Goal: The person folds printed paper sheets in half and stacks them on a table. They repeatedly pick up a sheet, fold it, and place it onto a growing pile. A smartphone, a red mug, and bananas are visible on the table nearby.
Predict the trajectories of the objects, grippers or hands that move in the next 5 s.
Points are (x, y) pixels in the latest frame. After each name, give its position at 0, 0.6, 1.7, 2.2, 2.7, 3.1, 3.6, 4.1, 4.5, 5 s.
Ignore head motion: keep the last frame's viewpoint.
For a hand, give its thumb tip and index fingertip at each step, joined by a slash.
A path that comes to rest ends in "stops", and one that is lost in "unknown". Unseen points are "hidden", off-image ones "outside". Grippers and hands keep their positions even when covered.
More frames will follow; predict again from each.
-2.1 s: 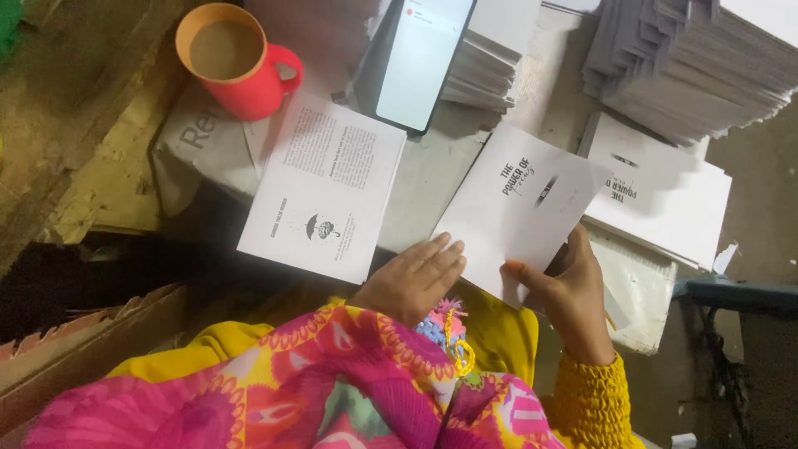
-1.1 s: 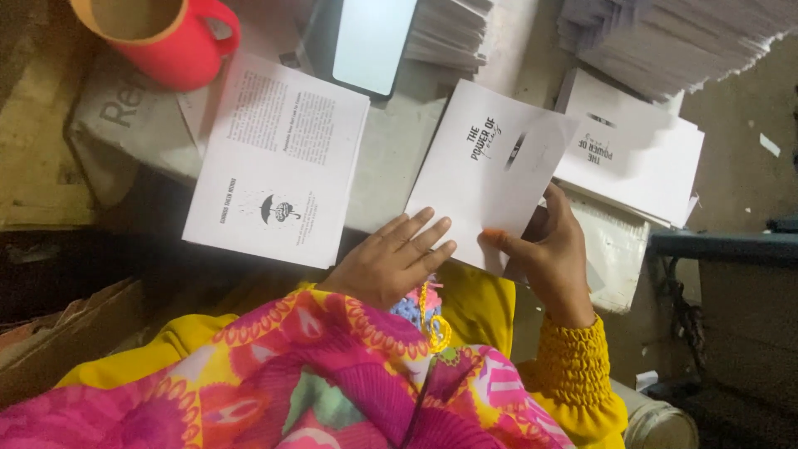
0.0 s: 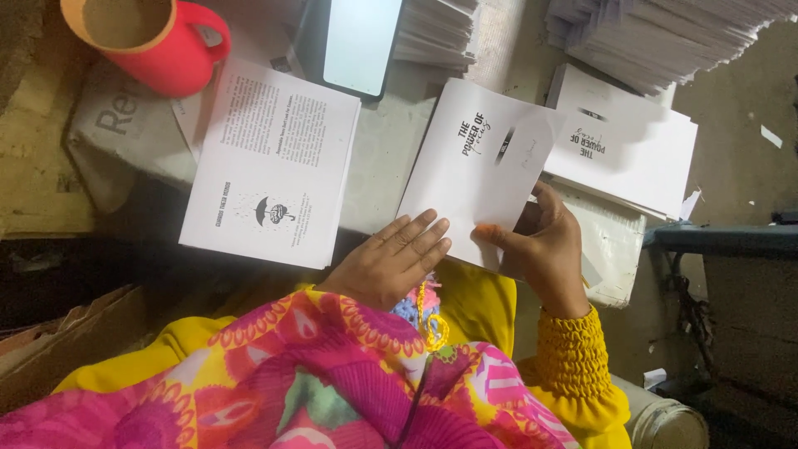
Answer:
left hand: (432, 272)/(456, 247) (431, 271)/(453, 246) (440, 268)/(449, 246) (434, 271)/(451, 246) (434, 269)/(451, 245) (441, 272)/(444, 248) (440, 275)/(433, 260) (437, 268)/(441, 251) (445, 301)/(424, 284) (435, 282)/(429, 264)
right hand: (471, 226)/(516, 179) (475, 228)/(520, 180) (498, 230)/(526, 206) (465, 240)/(503, 203) (465, 240)/(501, 210) (449, 239)/(449, 203) (430, 196)/(412, 155) (441, 121)/(420, 99) (423, 208)/(394, 203) (386, 263)/(373, 260)

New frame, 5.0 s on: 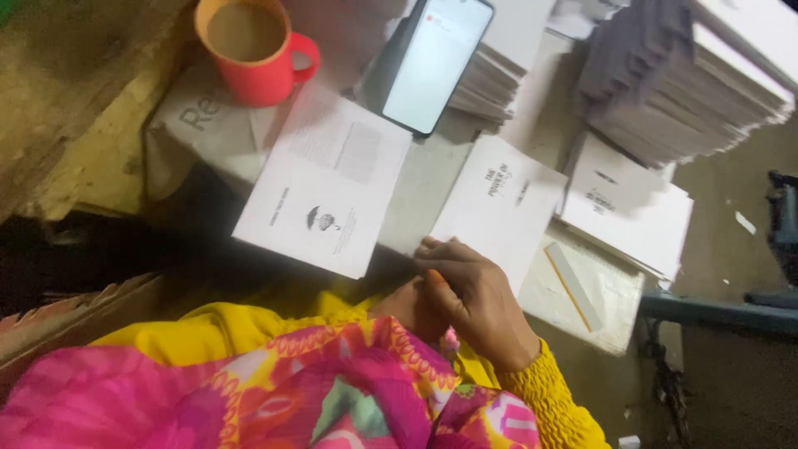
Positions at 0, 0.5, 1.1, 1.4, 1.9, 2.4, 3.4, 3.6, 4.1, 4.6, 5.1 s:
folded title sheet printed 'The Power of': (499, 212) (491, 216) (492, 198) (484, 218) (492, 198) (500, 208) (497, 222) (499, 225) (473, 233) (479, 233) (439, 238)
bundle of folded pages with umbrella picture: (324, 183) (324, 183) (324, 183) (324, 183) (324, 183) (324, 183) (326, 183) (331, 193) (382, 226) (382, 228) (363, 221)
flat white and yellow creasing stick: (572, 286) (556, 263) (438, 222) (482, 144) (465, 189) (446, 233) (486, 299) (500, 326) (482, 352) (487, 350) (463, 358)
left hand: (458, 303)/(452, 287) (458, 295)/(469, 272) (451, 295)/(454, 284) (451, 301)/(456, 283) (452, 290)/(453, 280) (439, 209)/(461, 183) (262, 197)/(236, 176) (285, 231)/(273, 196) (351, 272)/(344, 239) (348, 274)/(338, 237) (358, 281)/(340, 222)
right hand: (430, 276)/(413, 274) (554, 272)/(571, 273) (449, 224)/(451, 221) (484, 154)/(481, 155) (475, 188)/(474, 183) (443, 243)/(441, 240) (491, 294)/(490, 276) (506, 307)/(500, 302) (466, 331)/(475, 309) (466, 338)/(479, 306) (425, 358)/(437, 312)

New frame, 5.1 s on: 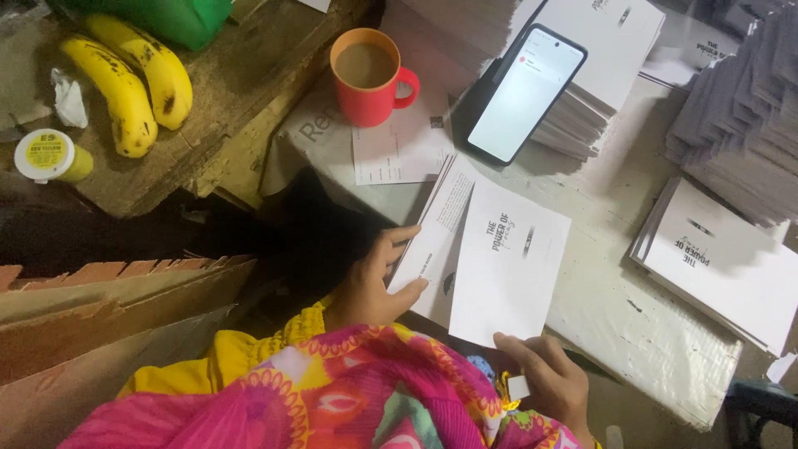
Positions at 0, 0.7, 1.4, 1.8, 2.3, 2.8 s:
folded title sheet printed 'The Power of': (509, 263) (493, 252) (638, 265) (623, 267) (622, 205) outside
bundle of folded pages with umbrella picture: (436, 237) (438, 225) (636, 243) (641, 253) (645, 190) outside
flat white and yellow creasing stick: (519, 388) (492, 370) hidden hidden hidden hidden
left hand: (426, 290)/(417, 233) (424, 271)/(417, 247) (529, 262)/(512, 239) (587, 248)/(569, 203) (569, 211)/(559, 173) (515, 161)/(486, 85)
right hand: (479, 380)/(497, 336) (460, 372)/(467, 327) (609, 304)/(634, 294) (608, 273)/(626, 259) (617, 263)/(626, 258) (716, 49)/(753, 51)

